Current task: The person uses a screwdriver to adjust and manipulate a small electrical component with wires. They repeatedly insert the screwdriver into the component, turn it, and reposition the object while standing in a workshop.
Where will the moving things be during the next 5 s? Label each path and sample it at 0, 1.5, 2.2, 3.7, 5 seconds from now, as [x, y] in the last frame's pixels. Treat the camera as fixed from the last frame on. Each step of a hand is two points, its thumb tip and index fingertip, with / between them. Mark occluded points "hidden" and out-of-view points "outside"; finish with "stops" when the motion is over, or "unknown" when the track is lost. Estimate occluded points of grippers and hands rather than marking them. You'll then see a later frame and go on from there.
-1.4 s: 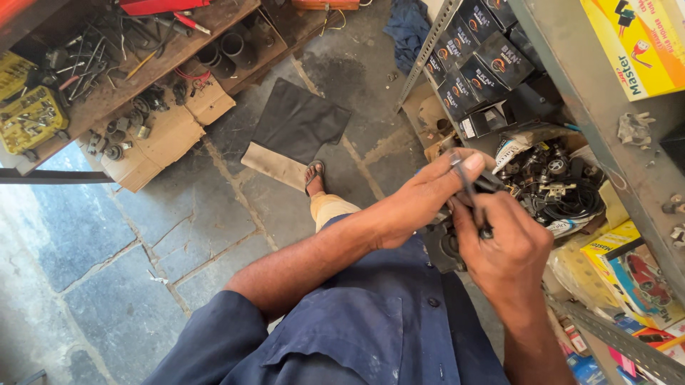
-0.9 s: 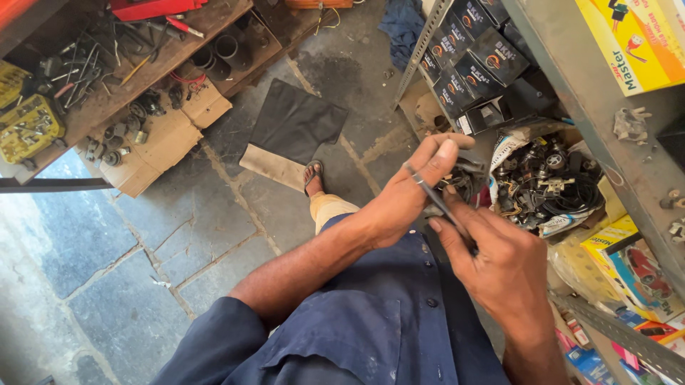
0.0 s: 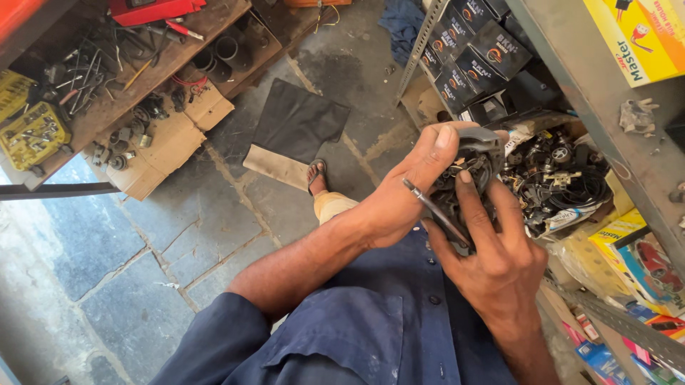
green-handled screwdriver: [455, 232] [474, 246] [492, 240] [525, 257] [577, 225]
dark grey switch housing with wires: [469, 182] [464, 199] [480, 188] [510, 204] [495, 217]
left hand: [442, 130]/[480, 130] [463, 181]/[474, 136] [455, 160]/[489, 137] [499, 197]/[525, 168] [477, 198]/[522, 170]
right hand: [429, 224]/[460, 174] [433, 244]/[485, 200] [450, 245]/[500, 187] [500, 208]/[507, 210] [485, 199]/[556, 188]

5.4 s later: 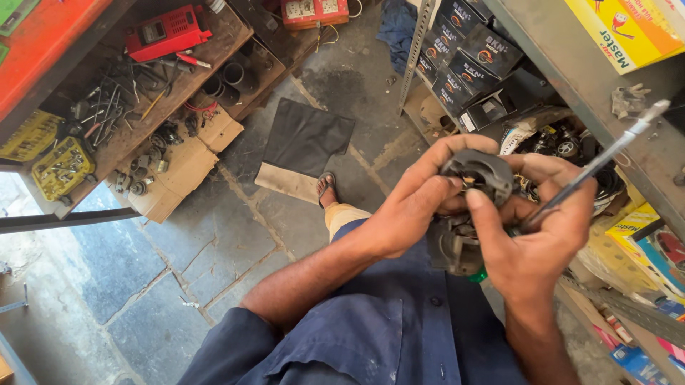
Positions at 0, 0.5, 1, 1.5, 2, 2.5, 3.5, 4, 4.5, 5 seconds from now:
green-handled screwdriver: [548, 207] [557, 221] [542, 212] [532, 199] [523, 201] [510, 198] [555, 263] [496, 277] [546, 288] [496, 270]
dark grey switch housing with wires: [469, 209] [466, 205] [473, 208] [476, 206] [476, 199] [460, 211] [419, 169] [405, 178] [424, 162] [451, 154]
left hand: [455, 179]/[490, 143] [445, 174]/[478, 139] [457, 193]/[490, 146] [455, 168]/[486, 148] [454, 206]/[479, 139] [441, 232]/[475, 172] [399, 155]/[387, 143] [384, 164]/[396, 155] [404, 169]/[397, 147] [414, 169]/[410, 132]
right hand: [478, 192]/[539, 163] [495, 204]/[551, 168] [472, 198]/[529, 161] [471, 187]/[513, 159] [468, 192]/[507, 157] [456, 201]/[481, 150] [583, 244]/[518, 186] [525, 291]/[486, 213] [599, 286]/[497, 257] [476, 217]/[460, 196]

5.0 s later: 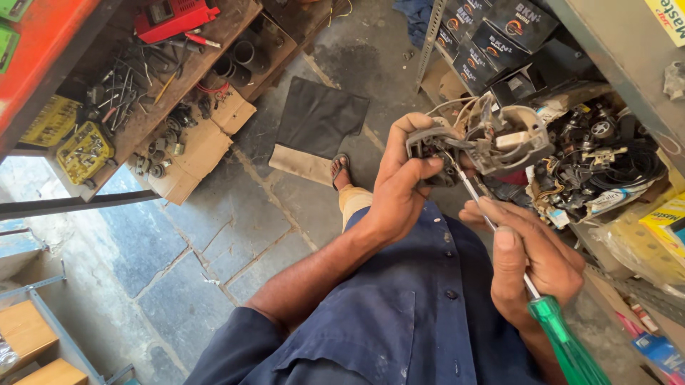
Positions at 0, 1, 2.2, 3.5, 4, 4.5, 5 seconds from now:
green-handled screwdriver: [527, 281] [539, 279] [537, 283] [530, 272] [489, 252] [508, 249] [562, 302]
dark grey switch housing with wires: [476, 148] [482, 158] [482, 153] [480, 147] [487, 156] [489, 169] [488, 151]
left hand: [434, 164]/[430, 124] [447, 174]/[442, 121] [428, 163]/[420, 116] [421, 175]/[437, 137] [437, 188]/[457, 146] [426, 165]/[460, 143] [414, 168]/[437, 132]
right hand: [505, 223]/[486, 198] [508, 217]/[488, 196] [492, 222]/[504, 202] [478, 201]/[504, 179] [474, 185]/[486, 177] [494, 181]/[509, 173] [512, 241]/[508, 217]

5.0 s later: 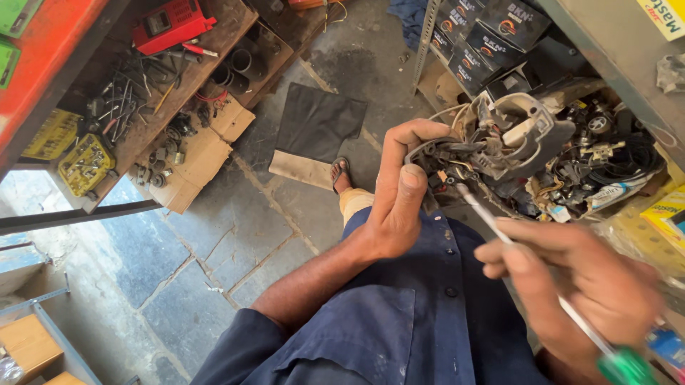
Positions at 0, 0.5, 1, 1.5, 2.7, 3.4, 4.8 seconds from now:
green-handled screwdriver: [564, 304] [554, 294] [568, 269] [549, 289] [524, 270] [518, 250] [489, 306]
dark grey switch housing with wires: [487, 153] [485, 169] [491, 162] [502, 173] [490, 193] [482, 201] [477, 163]
left hand: [413, 171]/[437, 135] [427, 196]/[441, 147] [434, 201]/[443, 146] [442, 199]/[462, 154] [451, 190]/[477, 156] [476, 219]/[492, 173] [438, 182]/[433, 147]
right hand: [513, 243]/[508, 218] [497, 218]/[488, 204] [533, 211]/[500, 211] [521, 233]/[491, 219] [489, 200]/[510, 203] [493, 187]/[522, 191] [474, 236]/[479, 211]

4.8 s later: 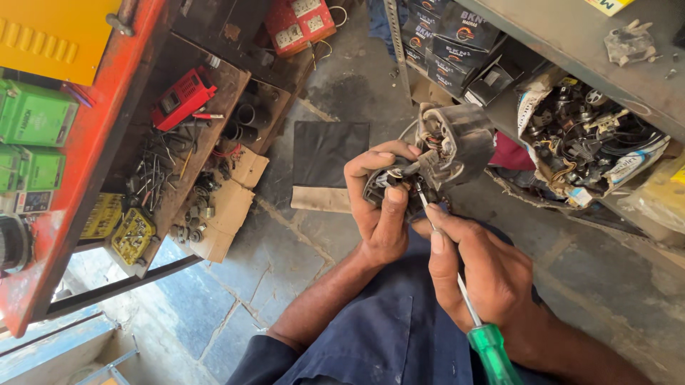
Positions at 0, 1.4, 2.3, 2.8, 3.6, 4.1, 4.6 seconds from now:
green-handled screwdriver: [464, 294] [463, 313] [476, 319] [482, 317] [471, 315] [484, 308] [492, 316]
dark grey switch housing with wires: [428, 164] [426, 177] [438, 188] [433, 194] stops
left hand: [397, 189]/[386, 159] [396, 197]/[391, 168] [403, 207]/[397, 176] [400, 211]/[395, 180] [396, 201]/[396, 173] [394, 202]/[393, 174] [398, 204]/[396, 179]
right hand: [438, 231]/[436, 207] [436, 242]/[431, 219] [446, 246]/[441, 226] [446, 250]/[438, 225] [439, 246]/[435, 223] [445, 245]/[435, 222] [453, 245]/[440, 225]

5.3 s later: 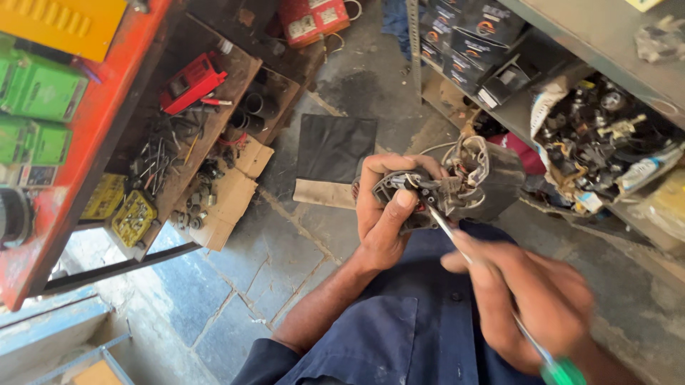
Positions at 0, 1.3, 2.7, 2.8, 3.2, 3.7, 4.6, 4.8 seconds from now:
green-handled screwdriver: [521, 326] [519, 251] [509, 240] [510, 238] [517, 247] [491, 243] [554, 261] [495, 245]
dark grey switch housing with wires: [444, 185] [466, 159] [467, 149] [465, 148] [473, 152] [473, 153] [460, 148] [460, 150]
left hand: [407, 195]/[408, 167] [437, 199]/[437, 153] [454, 207]/[445, 146] [453, 208]/[444, 147] [451, 209]/[441, 142] [456, 209]/[440, 137] [448, 183]/[431, 138] [451, 186]/[431, 142]
right hand: [475, 252]/[467, 228] [458, 193]/[480, 188] [468, 179]/[485, 191] [466, 181]/[490, 192] [482, 198]/[489, 197] [477, 198]/[467, 192] [518, 193]/[509, 189] [475, 185]/[483, 165]

